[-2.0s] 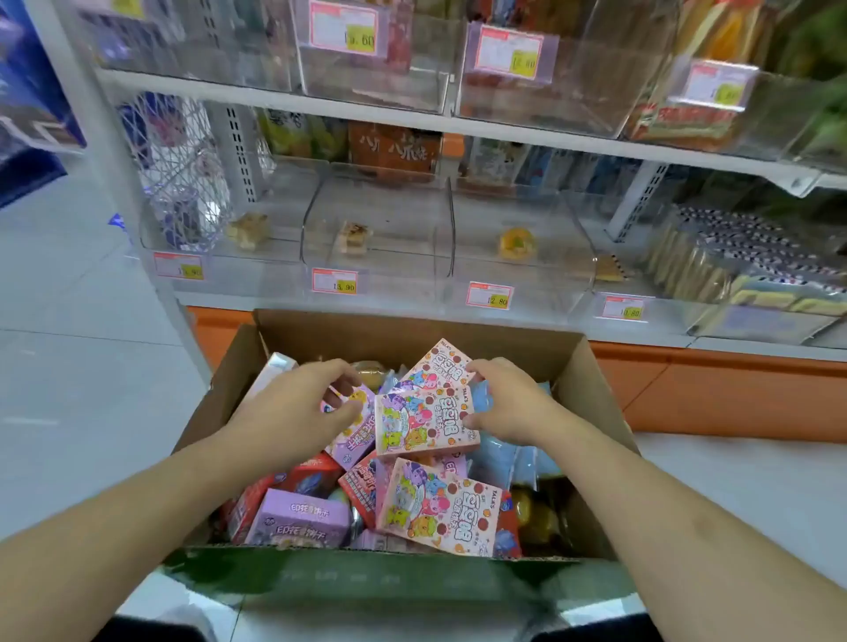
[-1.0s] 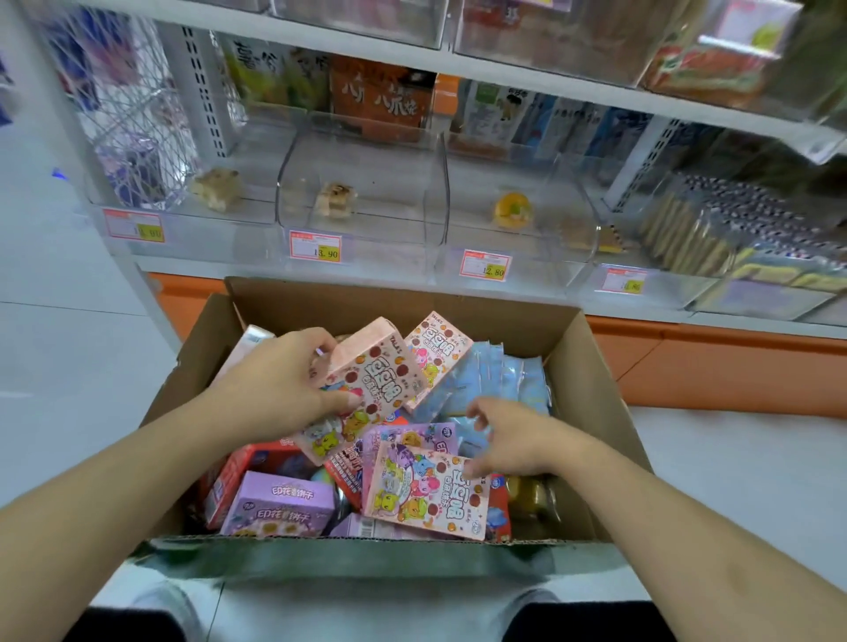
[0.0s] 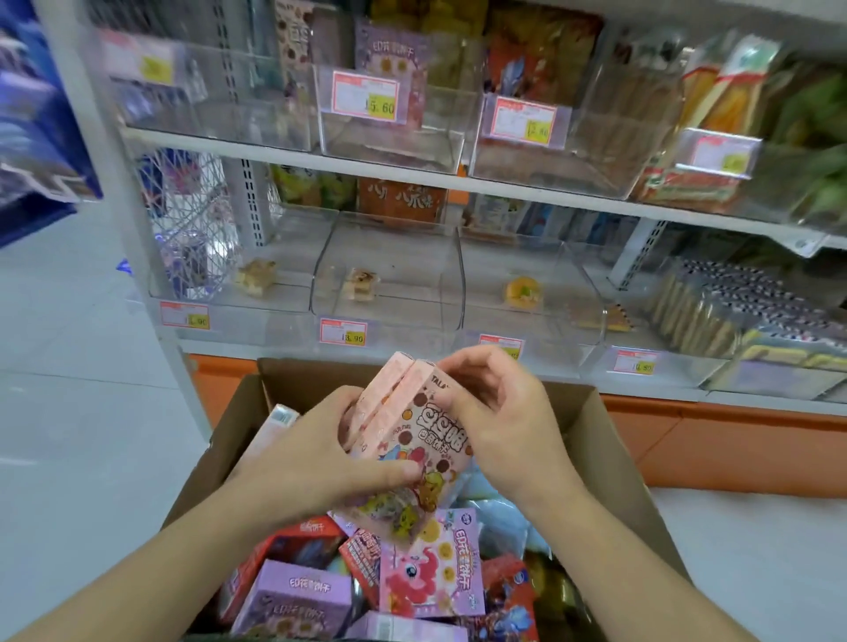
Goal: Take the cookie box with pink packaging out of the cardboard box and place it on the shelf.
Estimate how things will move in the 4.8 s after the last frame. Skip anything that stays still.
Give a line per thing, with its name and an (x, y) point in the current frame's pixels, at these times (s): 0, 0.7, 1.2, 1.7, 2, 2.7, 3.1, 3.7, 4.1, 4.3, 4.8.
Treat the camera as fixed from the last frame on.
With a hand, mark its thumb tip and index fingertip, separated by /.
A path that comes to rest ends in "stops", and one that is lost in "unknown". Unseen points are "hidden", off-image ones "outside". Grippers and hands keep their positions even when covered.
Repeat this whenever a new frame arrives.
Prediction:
pink cookie box: (380, 404) (351, 329) outside outside outside hidden hidden hidden hidden hidden hidden
pink cookie box: (416, 453) (380, 377) outside (239, 14) (262, 50) (284, 59) (283, 76) stops
pink cookie box: (443, 431) (443, 431) (443, 431) (443, 431) (443, 431) (443, 431) (443, 431) (438, 440) (431, 427) (382, 390) (199, 378)
left hand: (419, 478)/(387, 408) (369, 414)/(350, 305) (207, 9)/outside (220, 21)/outside (234, 25)/outside (251, 20)/(244, 10) (263, 183)/(267, 139) (366, 433)/(374, 408) (365, 428)/(367, 405) (370, 422)/(347, 365) (197, 393)/(176, 380)
right hand: (438, 394)/(446, 371) (378, 423)/(413, 309) outside (247, 46)/outside (270, 29)/outside outside (356, 191)/(361, 155) (440, 448)/(475, 411) (447, 430)/(465, 393) (404, 400)/(423, 356) (296, 442)/(273, 389)

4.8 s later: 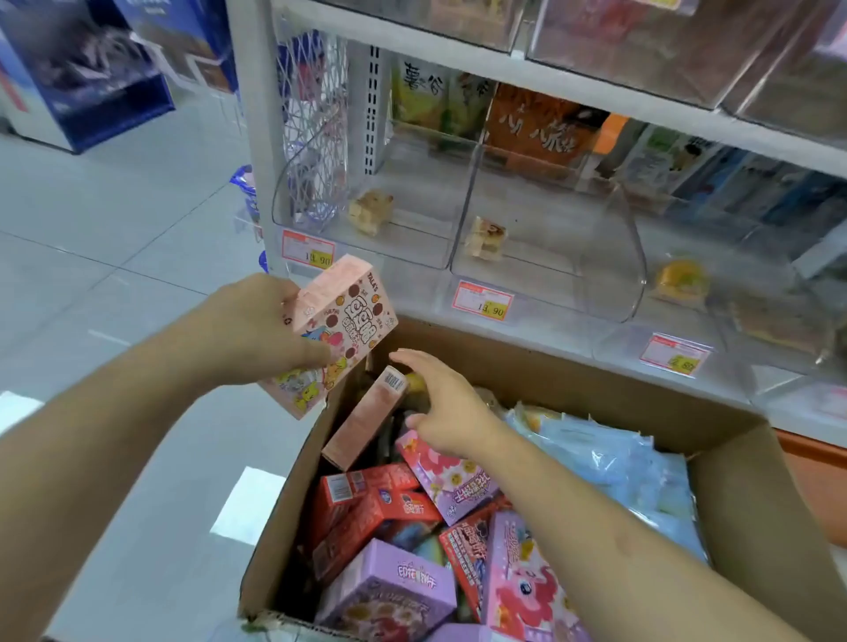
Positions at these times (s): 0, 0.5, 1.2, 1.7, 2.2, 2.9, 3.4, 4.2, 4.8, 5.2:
pink cookie box: (333, 335) (322, 298) (509, 286) (521, 136) hidden outside hidden hidden hidden hidden
pink cookie box: (365, 417) (402, 394) (553, 318) (545, 297) outside outside outside outside stops
purple cookie box: (532, 582) (532, 582) hidden hidden hidden hidden hidden hidden (545, 590) (523, 528)
left hand: (336, 356)/(311, 334) (346, 308)/(320, 300) (577, 340)/(505, 289) (519, 331)/(516, 174) outside outside outside (393, 211)/(381, 102) (432, 586)/(452, 532) (538, 527)/(518, 436)
right hand: (415, 418)/(395, 352) (438, 399)/(432, 365) (580, 369)/(569, 373) (596, 294)/(581, 140) outside outside outside (592, 227)/(587, 172) (576, 599)/(574, 554) (548, 542)/(545, 480)

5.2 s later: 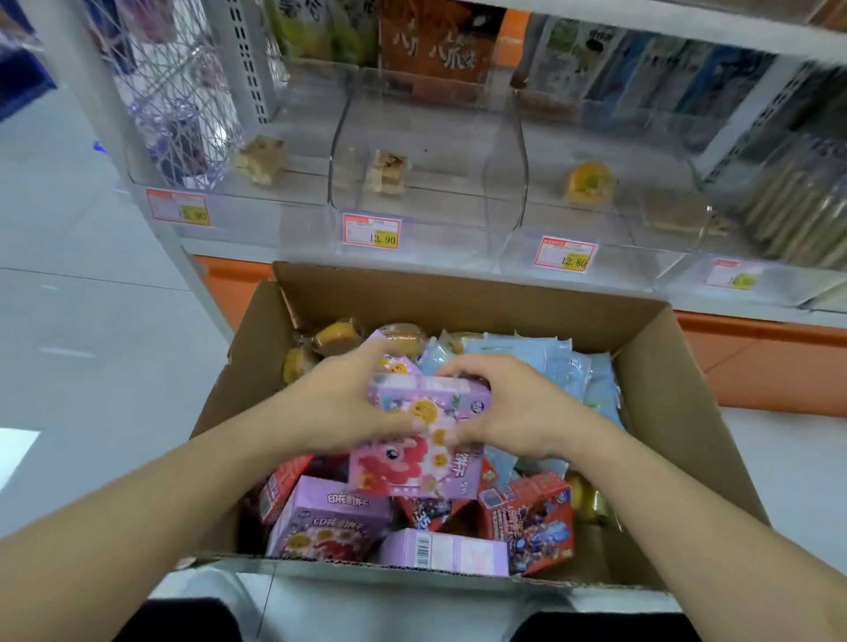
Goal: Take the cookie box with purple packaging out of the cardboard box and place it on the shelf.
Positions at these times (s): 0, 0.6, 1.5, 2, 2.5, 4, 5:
purple cookie box: (394, 364) (375, 390) (440, 356) (428, 362) (437, 241) outside outside
purple cookie box: (420, 436) (278, 359) (335, 296) (375, 277) hidden outside outside
left hand: (426, 430)/(413, 355) (285, 353)/(243, 336) (338, 269)/(306, 275) (417, 363)/(403, 297) (423, 259)/(393, 254) outside outside
right hand: (445, 444)/(440, 390) (404, 391)/(395, 356) (469, 334)/(481, 252) (437, 282)/(457, 227) (519, 206)/(437, 248) outside outside

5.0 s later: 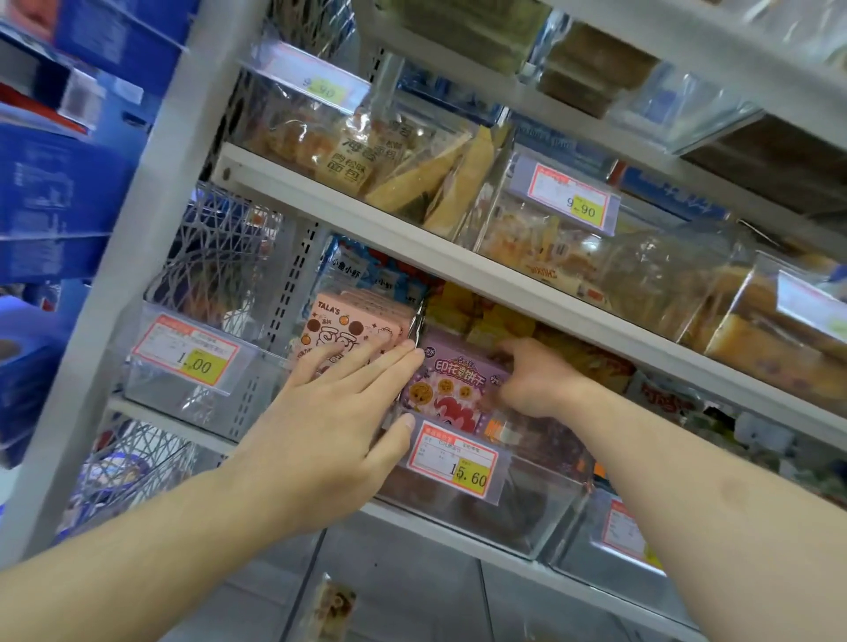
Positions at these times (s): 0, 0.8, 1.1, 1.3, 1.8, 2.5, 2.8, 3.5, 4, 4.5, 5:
left hand: (414, 410)/(428, 330) (424, 404)/(427, 329) (435, 602)/(444, 474) outside unknown
right hand: (479, 401)/(487, 359) (472, 384)/(483, 348) (519, 568)/(532, 490) outside outside unknown

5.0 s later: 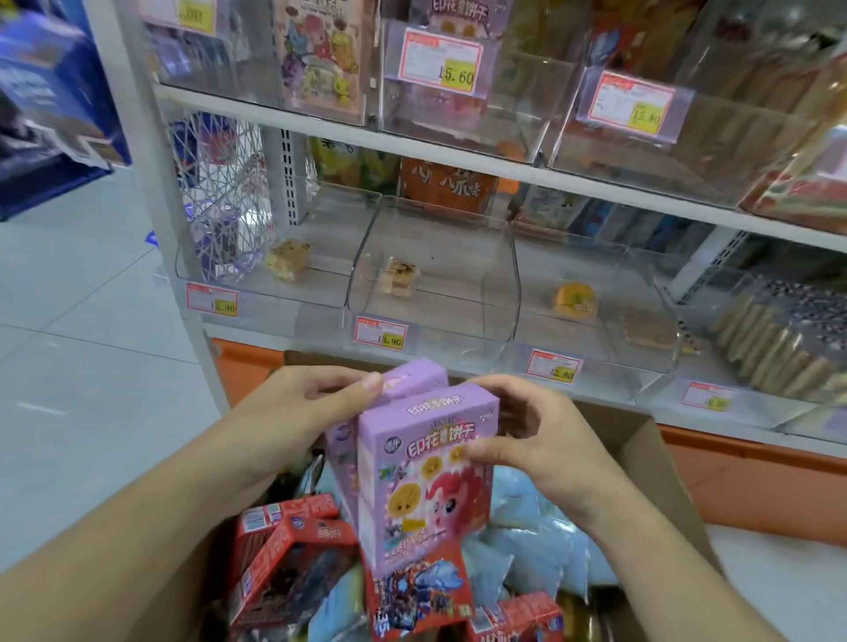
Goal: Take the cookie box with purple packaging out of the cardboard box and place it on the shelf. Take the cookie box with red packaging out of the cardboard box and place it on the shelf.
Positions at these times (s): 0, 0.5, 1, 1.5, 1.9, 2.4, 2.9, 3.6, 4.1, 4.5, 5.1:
purple cookie box: (377, 410) (376, 413) (381, 380) outside outside outside outside hidden hidden hidden hidden
purple cookie box: (429, 477) (435, 459) (408, 460) (542, 174) outside (475, 24) (464, 50) (437, 76) stops
red cookie box: (418, 589) (418, 589) (418, 589) hidden hidden hidden hidden hidden (414, 585) (411, 577) (460, 506)
red cookie box: (294, 572) (294, 572) (294, 572) hidden hidden hidden hidden hidden (296, 589) (299, 578) (335, 475)
left hand: (381, 383)/(396, 391) (416, 460)/(404, 380) (394, 471)/(383, 378) (410, 175)/(394, 52) (404, 52)/outside (392, 77)/outside (398, 76)/outside (398, 119)/(382, 17) (336, 566)/(333, 520) (302, 568)/(303, 526) (332, 440)/(314, 419)
right hand: (464, 459)/(463, 395) (461, 423)/(462, 388) (453, 447)/(464, 361) (583, 213)/(655, 38) outside (485, 27)/outside (468, 24)/outside (505, 38)/outside (445, 575)/(445, 501) (442, 577)/(446, 509) (479, 477)/(486, 438)

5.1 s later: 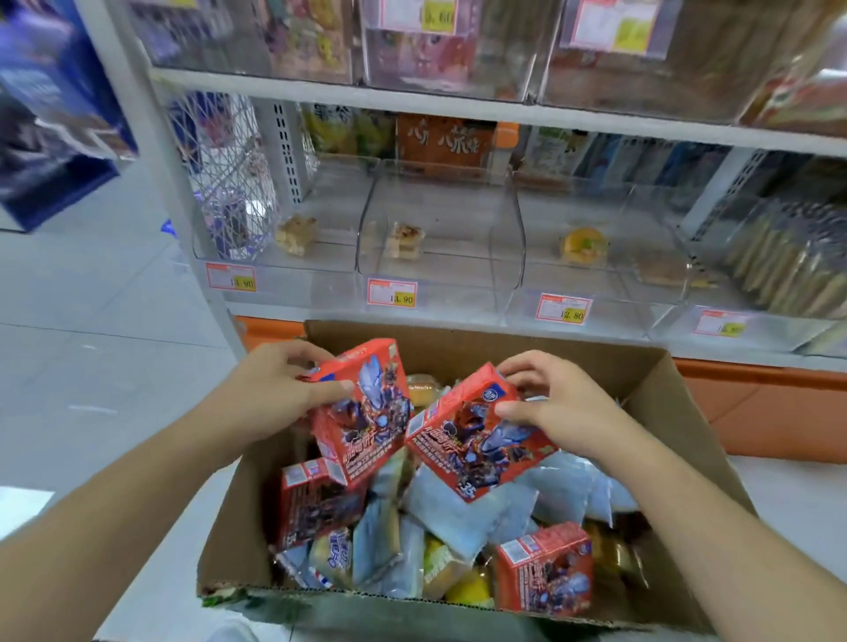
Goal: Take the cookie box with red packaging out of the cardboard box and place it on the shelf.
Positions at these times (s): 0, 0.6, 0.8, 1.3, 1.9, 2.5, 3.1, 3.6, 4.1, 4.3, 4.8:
red cookie box: (479, 433) (465, 419) (469, 417) (460, 401) (579, 350) outside outside outside outside hidden hidden
red cookie box: (361, 409) (403, 378) (399, 383) (459, 325) (580, 257) outside outside hidden hidden hidden hidden
left hand: (356, 388)/(338, 372) (449, 388)/(438, 372) (460, 402)/(431, 365) (446, 377)/(441, 315) (542, 340)/(524, 253) (578, 34)/outside (546, 78)/outside (552, 73)/outside (538, 130)/(552, 33) (467, 372)/(460, 321) (344, 495)/(342, 451)
right hand: (497, 412)/(500, 377) (465, 348)/(462, 335) (455, 351)/(456, 334) (521, 375)/(509, 315) (616, 349)/(623, 274) outside outside outside (662, 68)/(654, 59) (550, 401)/(549, 380) (547, 565)/(514, 533)

